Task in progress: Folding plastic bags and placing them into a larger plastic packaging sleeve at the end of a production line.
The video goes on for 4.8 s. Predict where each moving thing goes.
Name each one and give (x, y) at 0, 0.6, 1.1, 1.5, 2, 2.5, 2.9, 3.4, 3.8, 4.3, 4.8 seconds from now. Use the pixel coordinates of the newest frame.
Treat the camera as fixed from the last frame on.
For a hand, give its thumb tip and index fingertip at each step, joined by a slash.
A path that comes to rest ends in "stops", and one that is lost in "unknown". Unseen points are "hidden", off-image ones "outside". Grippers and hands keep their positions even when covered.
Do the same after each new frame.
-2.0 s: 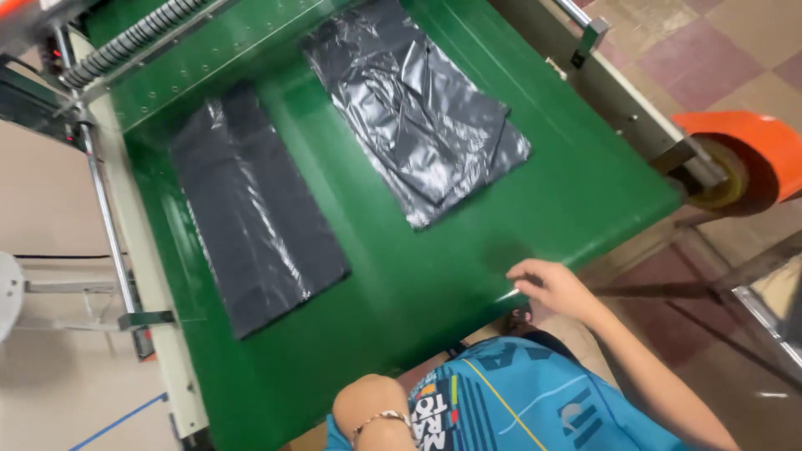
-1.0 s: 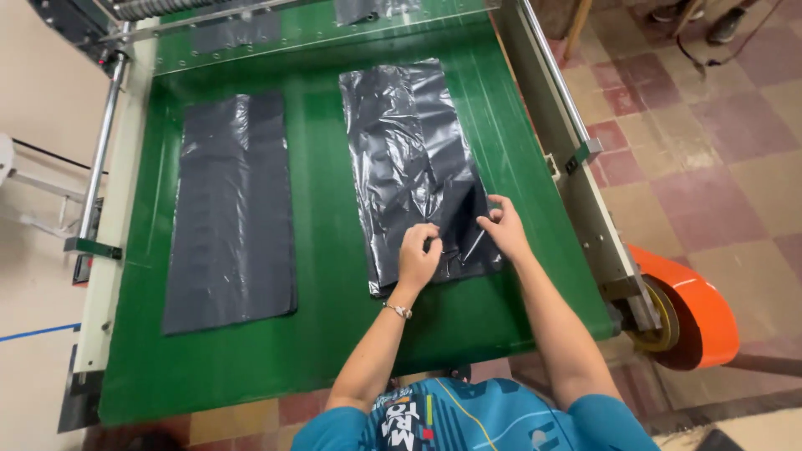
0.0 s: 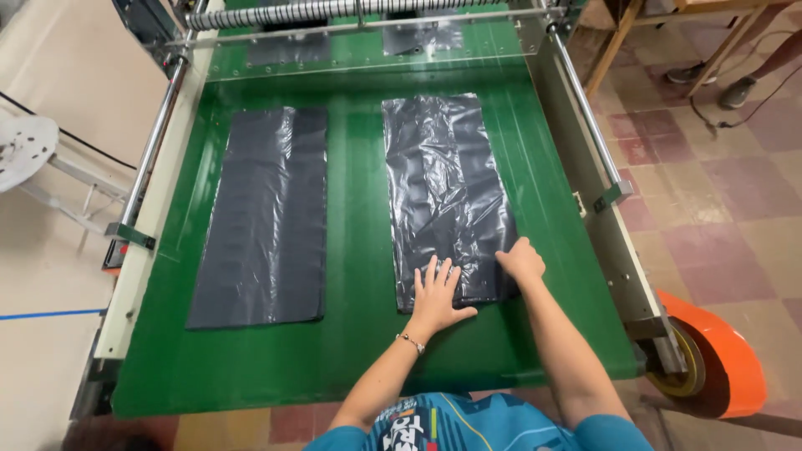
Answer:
crinkled stack of black plastic bags: (449, 200) (440, 203) (442, 203) (452, 219) (451, 238) (444, 236) (441, 223) (447, 260) stops
left hand: (477, 312)/(458, 269) (475, 306)/(459, 266) (468, 299)/(454, 261) (417, 315)/(421, 308) (410, 237)/(406, 236) (393, 238)/(394, 239) (400, 232)/(392, 234) (379, 243)/(384, 250) (448, 248)/(442, 220) (447, 273)/(441, 239) (414, 313)/(414, 295)
right hand: (499, 253)/(519, 249) (496, 250)/(510, 247) (499, 250)/(501, 248) (520, 276)/(529, 254) (545, 236)/(522, 254) (467, 193)/(492, 184) (460, 171)/(466, 163) (508, 270)/(501, 266) (511, 270)/(504, 269) (421, 261)/(429, 235) (455, 302)/(448, 270)

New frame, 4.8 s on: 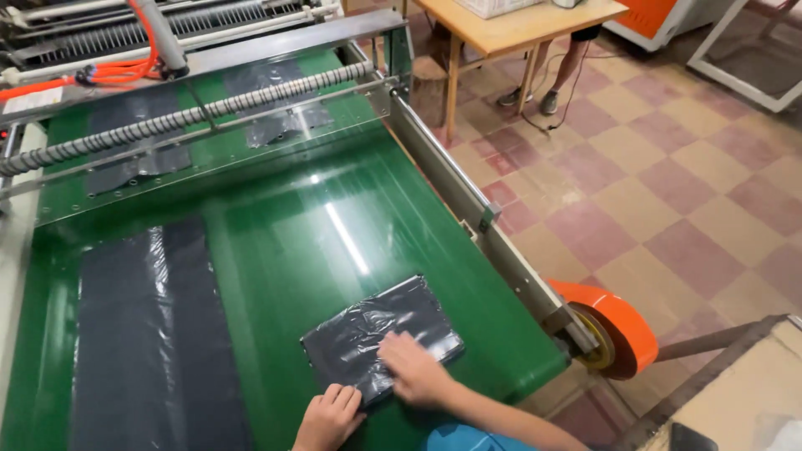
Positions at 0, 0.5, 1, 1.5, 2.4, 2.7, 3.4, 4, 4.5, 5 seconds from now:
crinkled stack of black plastic bags: (381, 341) (405, 360) (417, 345) stops
smooth stack of black plastic bags: (153, 341) (153, 341) (153, 341) (153, 341) (130, 382) (116, 398) (109, 411) (107, 419) (115, 407) outside
left hand: (363, 408)/(357, 389) (416, 386)/(412, 389) (375, 346)/(374, 349) (380, 336)/(371, 340) outside/(205, 421) outside/(210, 422) (241, 449)/(209, 424) outside/(204, 426) outside outside
right hand: (401, 378)/(382, 349) (414, 412)/(399, 406) (449, 358)/(443, 366) (452, 346)/(449, 354) (247, 403)/(264, 390) (225, 392)/(239, 398) (198, 418)/(225, 406) (189, 420)/(219, 390) (226, 415)/(237, 368) (340, 380)/(345, 421)

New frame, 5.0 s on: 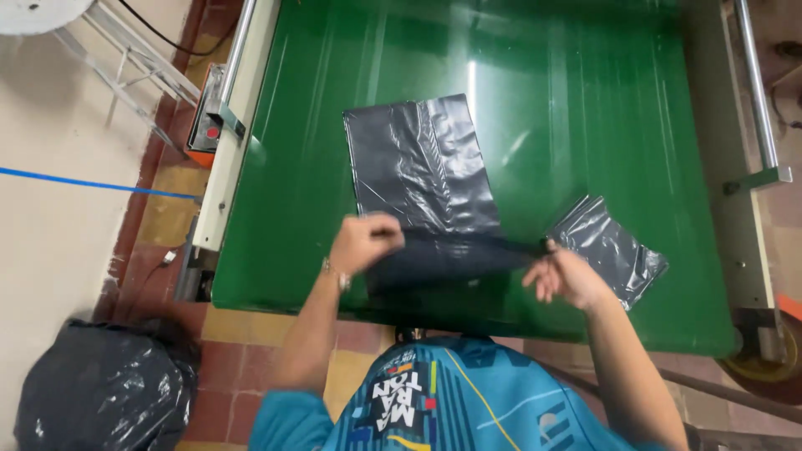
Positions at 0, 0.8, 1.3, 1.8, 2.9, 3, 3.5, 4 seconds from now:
smooth stack of black plastic bags: (426, 200) (423, 183) (426, 201) (431, 219) (449, 239) (460, 254) (470, 244) (597, 257)
left hand: (402, 240)/(399, 229) (359, 197)/(362, 201) (357, 189)/(353, 190) (347, 186)/(345, 186) (451, 308)/(442, 301) (449, 271)/(451, 273) (445, 217)/(426, 206) (562, 219)/(549, 205)
right hand: (545, 234)/(523, 268) (453, 129)/(473, 123) (475, 161)/(475, 152) (496, 244)/(485, 229) (437, 305)/(428, 290) (458, 313)/(440, 298) (495, 265)/(485, 264) (629, 271)/(667, 261)

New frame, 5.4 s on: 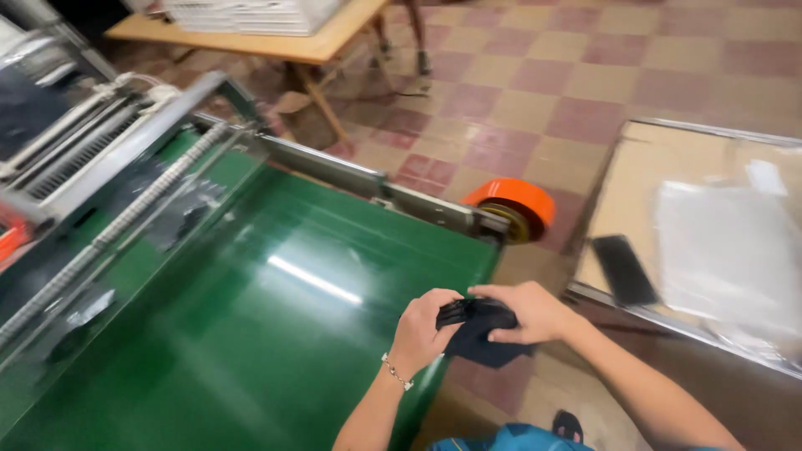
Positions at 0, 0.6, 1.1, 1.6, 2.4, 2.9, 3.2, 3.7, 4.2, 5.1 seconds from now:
smooth stack of black plastic bags: (486, 330) (765, 422) (759, 358) (755, 309) (729, 250) (731, 249) (731, 241) (627, 213) (444, 338) (426, 371)
clear plastic sleeve: hidden hidden hidden (734, 236) (694, 168) (649, 177) (572, 194) (318, 298) (289, 357) (313, 359)
left hand: (465, 316)/(458, 300) (752, 305)/(761, 309) (750, 315)/(730, 323) (737, 213)/(739, 213) (685, 148)/(668, 156) (606, 156)/(614, 166) (526, 186)/(530, 183) (250, 296)/(249, 303) (344, 351)/(346, 354) (371, 370)/(367, 373)
right hand: (488, 339)/(469, 289) (793, 440)/(796, 435) unknown

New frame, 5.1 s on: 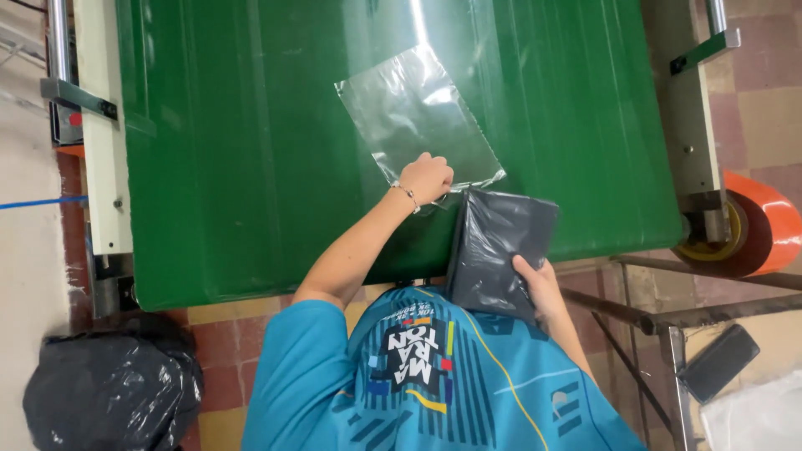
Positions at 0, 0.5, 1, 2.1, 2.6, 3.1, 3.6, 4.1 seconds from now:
smooth stack of black plastic bags: (501, 253) (464, 237) (466, 231) (457, 228) (459, 226) (451, 224) (456, 214) (442, 210)
clear plastic sleeve: (419, 125) (421, 116) (416, 108) (414, 113) (412, 121) (419, 117) (425, 122) (431, 158)
left hand: (449, 190)/(443, 189) (448, 177)/(448, 166) (458, 167)/(453, 146) (465, 172)/(462, 169) (457, 156)/(462, 153) (470, 144)/(466, 145) (447, 185)/(429, 168) (398, 196)/(388, 193)
right hand: (510, 255)/(517, 256) (483, 230)/(483, 227) (488, 225)/(496, 205) (478, 223)/(488, 202) (478, 225)/(491, 200) (459, 214)/(464, 180) (484, 174)/(489, 175) (482, 183)/(476, 185)

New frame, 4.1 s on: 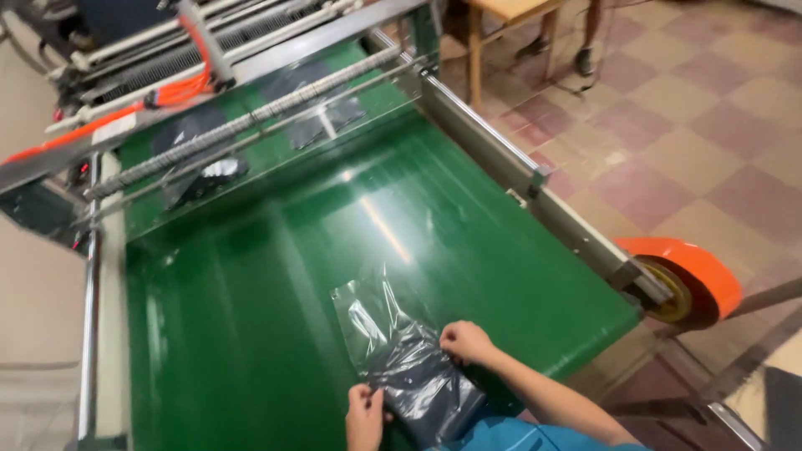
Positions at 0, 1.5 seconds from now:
smooth stack of black plastic bags: (424, 386) (437, 315)
clear plastic sleeve: (393, 345) (443, 325)
left hand: (380, 391)/(373, 392) (426, 387)/(427, 386)
right hand: (444, 345)/(441, 349) (514, 344)/(507, 330)

